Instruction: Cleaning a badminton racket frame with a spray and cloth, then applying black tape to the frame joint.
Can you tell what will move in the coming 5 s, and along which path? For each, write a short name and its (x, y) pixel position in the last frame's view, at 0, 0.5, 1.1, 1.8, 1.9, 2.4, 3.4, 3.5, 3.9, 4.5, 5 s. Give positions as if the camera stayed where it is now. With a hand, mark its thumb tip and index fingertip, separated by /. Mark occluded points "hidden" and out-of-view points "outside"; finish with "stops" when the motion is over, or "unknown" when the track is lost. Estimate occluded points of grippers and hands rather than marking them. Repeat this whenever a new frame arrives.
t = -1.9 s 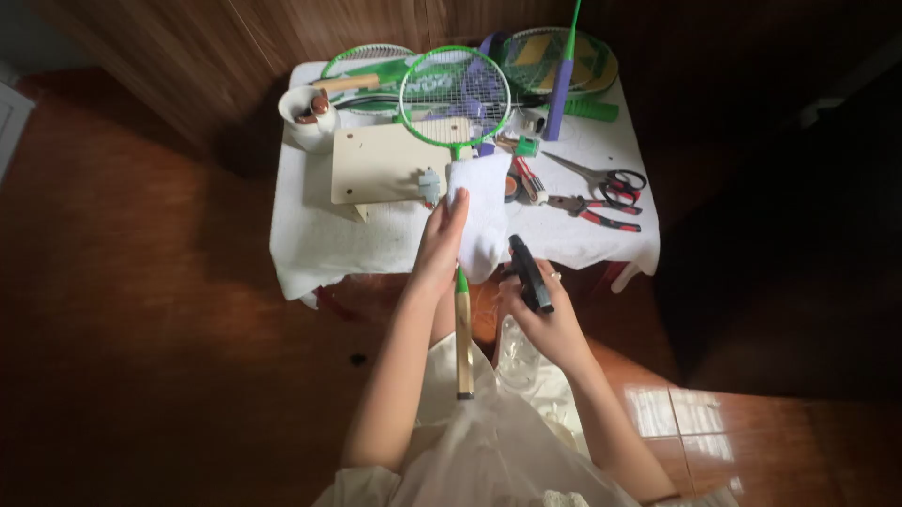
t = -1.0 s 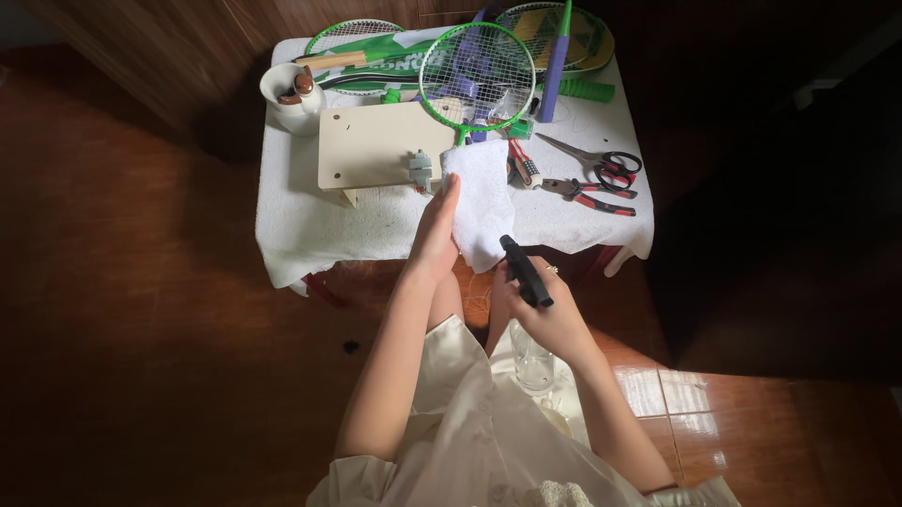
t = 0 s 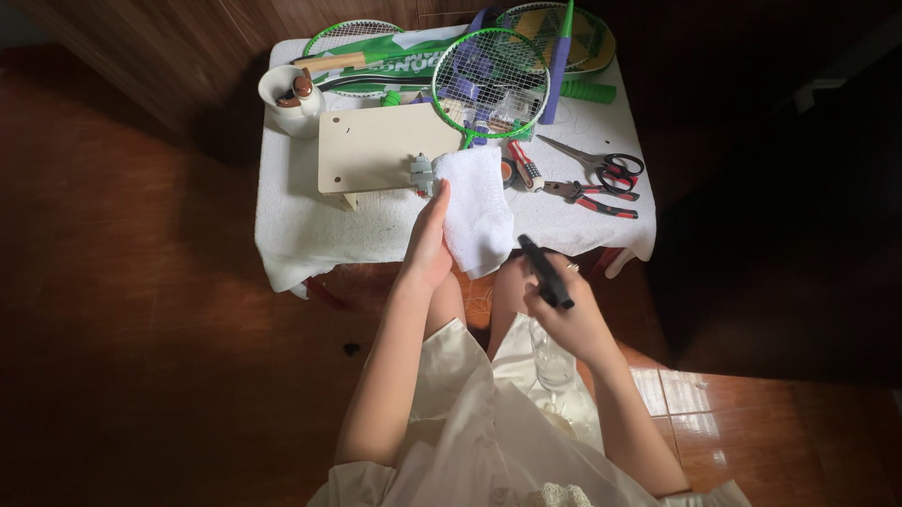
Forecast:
green and white badminton racket with wooden handle: (471, 137) (471, 137) (471, 137) (471, 137) (471, 137) (463, 136) (644, 66) (623, 47) (566, 86) (554, 60) (576, 35)
white folded cloth: (476, 210) (427, 225) (293, 406) (355, 315) (421, 299) (553, 307) (511, 227) (517, 205) (519, 152) (511, 124) (471, 218)
clear spray bottle with black trigger: (551, 318) (508, 270) (249, 196) (281, 184) stops
left hand: (441, 183)/(462, 178) (397, 212)/(405, 208) (242, 406)/(276, 399) (310, 309)/(333, 285) (386, 284)/(407, 259) (415, 317)/(373, 283) (476, 317)/(459, 306) (480, 319)/(463, 310) (466, 341)/(452, 333) (457, 328)/(442, 330) (446, 308)/(432, 303)
right hand: (529, 294)/(523, 270) (493, 270)/(481, 226) (211, 203)/(221, 144) (413, 212)/(404, 164) (493, 289)/(462, 240) (550, 316)/(541, 309) (531, 222)/(504, 215) (540, 197)/(514, 194) (539, 154)/(507, 165) (537, 112)/(505, 123) (544, 207)/(470, 204)

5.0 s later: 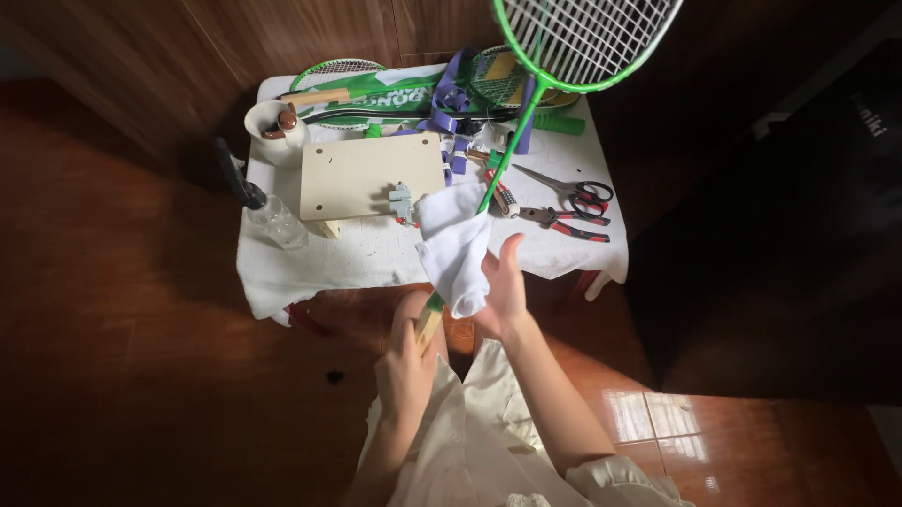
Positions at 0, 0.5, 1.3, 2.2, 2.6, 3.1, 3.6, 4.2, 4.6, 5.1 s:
green and white badminton racket with wooden handle: (544, 80) (563, 104) (463, 224) (474, 250) (445, 242) (443, 254) (441, 257) (480, 257) (472, 278) (482, 295)
white folded cloth: (455, 246) (481, 255) (441, 297) (498, 248) (646, 234) (578, 193) (489, 295) (606, 233) (697, 124) (584, 211)
left hand: (433, 335)/(419, 330) (421, 329)/(407, 317) (441, 336)/(448, 339) (451, 350)/(454, 366) (433, 347)/(434, 373) (427, 356)/(429, 382) (428, 357)/(430, 383) (452, 356)/(460, 360) (406, 347)/(403, 347) (399, 351)/(382, 363)
right hand: (523, 235)/(454, 233) (503, 258)/(479, 250) (462, 293)/(459, 299) (501, 286)/(514, 244) (660, 246)/(651, 233) (555, 237)/(547, 230) (509, 312)/(500, 317) (625, 251)/(612, 234) (748, 132)/(735, 107) (552, 258)/(501, 231)

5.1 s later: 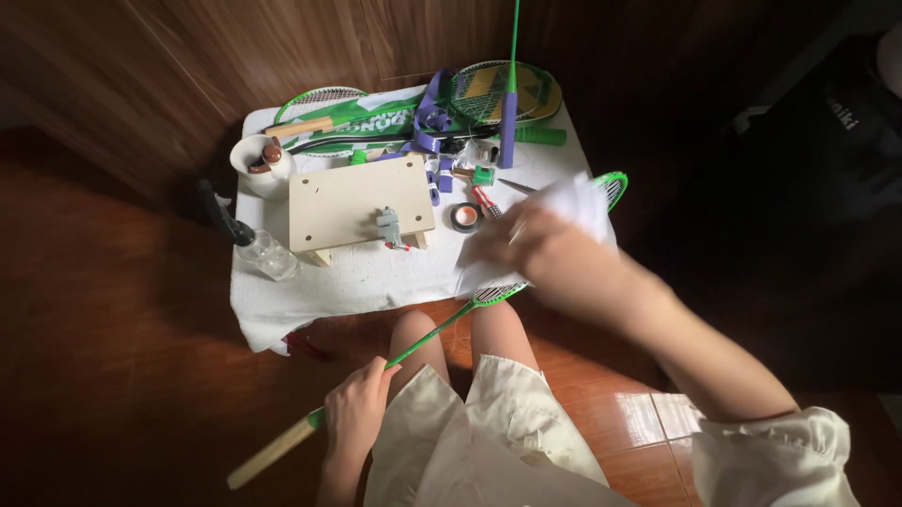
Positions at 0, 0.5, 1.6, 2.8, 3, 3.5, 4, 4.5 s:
green and white badminton racket with wooden handle: (474, 303) (444, 270) (443, 288) (398, 269) (363, 257) (384, 271) (417, 270) (373, 251)
white folded cloth: (564, 214) (582, 208) (617, 235) (480, 181) (481, 276) (682, 133) (470, 251) (688, 207)
left hand: (395, 366)/(379, 379) (401, 358)/(402, 368) (365, 345)/(356, 349) (294, 343)/(272, 347) (269, 339)/(257, 338) (259, 337)/(260, 318) (276, 311)/(289, 296) (208, 314)/(224, 309)
right hand: (536, 263)/(484, 239) (602, 211)/(593, 197) (636, 239)/(608, 215) (501, 193)/(466, 164) (491, 300)/(458, 288) (690, 154)/(683, 123) (489, 275)/(442, 249) (745, 218)/(715, 191)

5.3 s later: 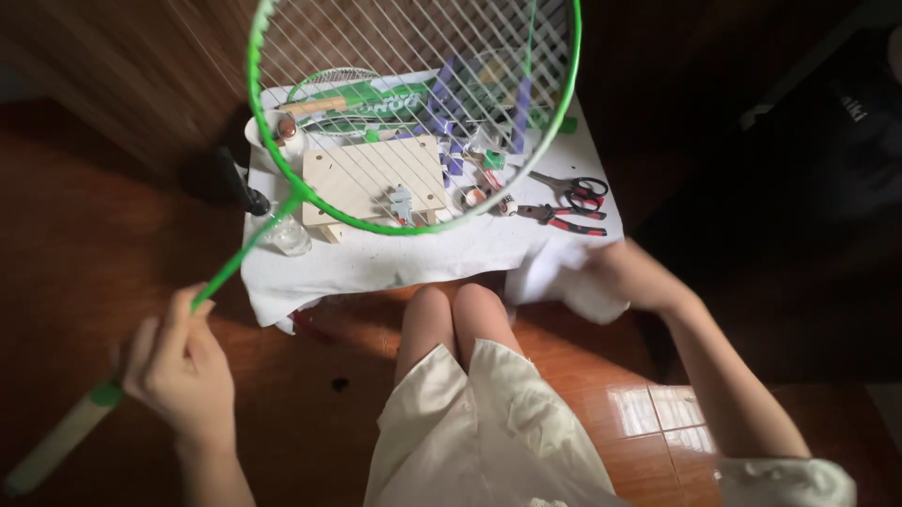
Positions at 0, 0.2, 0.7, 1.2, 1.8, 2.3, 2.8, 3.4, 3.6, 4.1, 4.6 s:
green and white badminton racket with wooden handle: (300, 192) (377, 221) (411, 241) (426, 277) (471, 193) (523, 172) (476, 124) (519, 78) (586, 72) (540, 156) (518, 130)
white folded cloth: (567, 277) (653, 131) (585, 96) (607, 90) (491, 249) (494, 215) (455, 273) (473, 266) (478, 239) (511, 203) (479, 269)
left hand: (198, 314)/(198, 294) (262, 298)/(261, 296) (293, 301)/(300, 292) (332, 355)/(332, 358) (426, 303)/(436, 307) (482, 364)/(473, 348) (475, 357)/(476, 361) (443, 326)/(468, 356) (450, 314)/(446, 315) (454, 367)/(463, 381) (445, 343)/(453, 362)
right hand: (597, 275)/(578, 261) (668, 129)/(651, 117) (583, 103)/(583, 91) (630, 80)/(621, 74) (537, 219)/(481, 217) (512, 200)/(490, 204) (462, 264)/(448, 274) (484, 252)/(461, 269) (489, 233)/(474, 231) (533, 190)/(509, 190) (502, 251)/(479, 259)

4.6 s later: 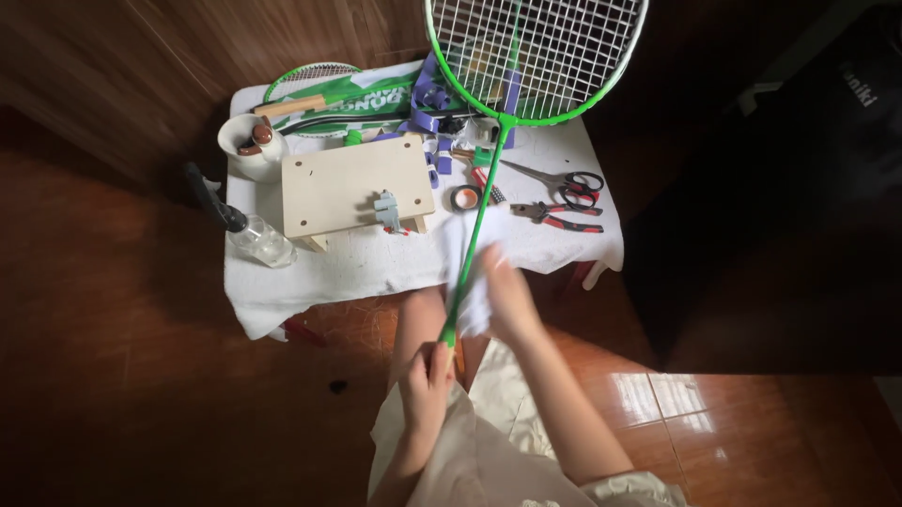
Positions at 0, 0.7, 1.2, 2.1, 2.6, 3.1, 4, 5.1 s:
green and white badminton racket with wooden handle: (507, 123) (528, 177) (396, 171) (260, 241) (192, 286) (322, 148) (419, 169) (424, 180)
white folded cloth: (472, 270) (613, 131) (518, 185) (297, 144) (282, 167) (262, 196) stops
red and black pliers: (550, 214) (550, 214) (550, 214) (550, 214) (550, 214) (550, 214) (550, 214) (575, 215)
left hand: (442, 346)/(451, 364) (433, 365)/(424, 363) (410, 373)/(422, 378) (342, 429)/(365, 427) (294, 446)/(316, 440) (382, 365)/(379, 368) (469, 338)/(460, 351) (450, 358)/(455, 380)
right hand: (496, 250)/(473, 258) (645, 112)/(603, 113) (539, 168)/(503, 170) (309, 166)/(315, 153) (285, 168)/(296, 127) (459, 242)/(455, 222) (543, 316)/(535, 305) (582, 225)/(588, 223)

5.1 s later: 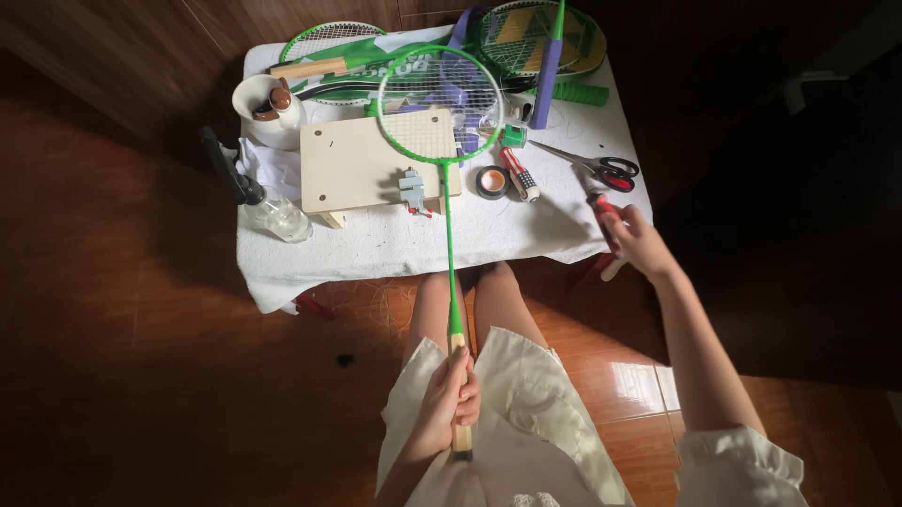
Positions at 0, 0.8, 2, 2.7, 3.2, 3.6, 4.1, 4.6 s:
green and white badminton racket with wooden handle: (444, 163) (452, 181) (456, 173) (474, 145) (469, 182) (472, 179) (461, 197) (463, 213)
red and black pliers: (602, 210) (505, 213) (508, 197) (530, 226) (506, 217) (505, 204) (500, 225) (503, 240)
left hand: (462, 350)/(466, 372) (449, 368)/(459, 396) (466, 360)/(478, 385) (454, 377)/(437, 358) (460, 382)/(438, 360) (453, 378)/(440, 361) (411, 398)/(397, 385) (428, 423)/(410, 406)
right hand: (603, 218)/(609, 216) (513, 217)/(512, 221) (510, 188)/(509, 199) (541, 236)/(541, 243) (514, 228)/(522, 236) (512, 214)/(522, 217) (505, 221)/(514, 231) (508, 235)/(517, 252)

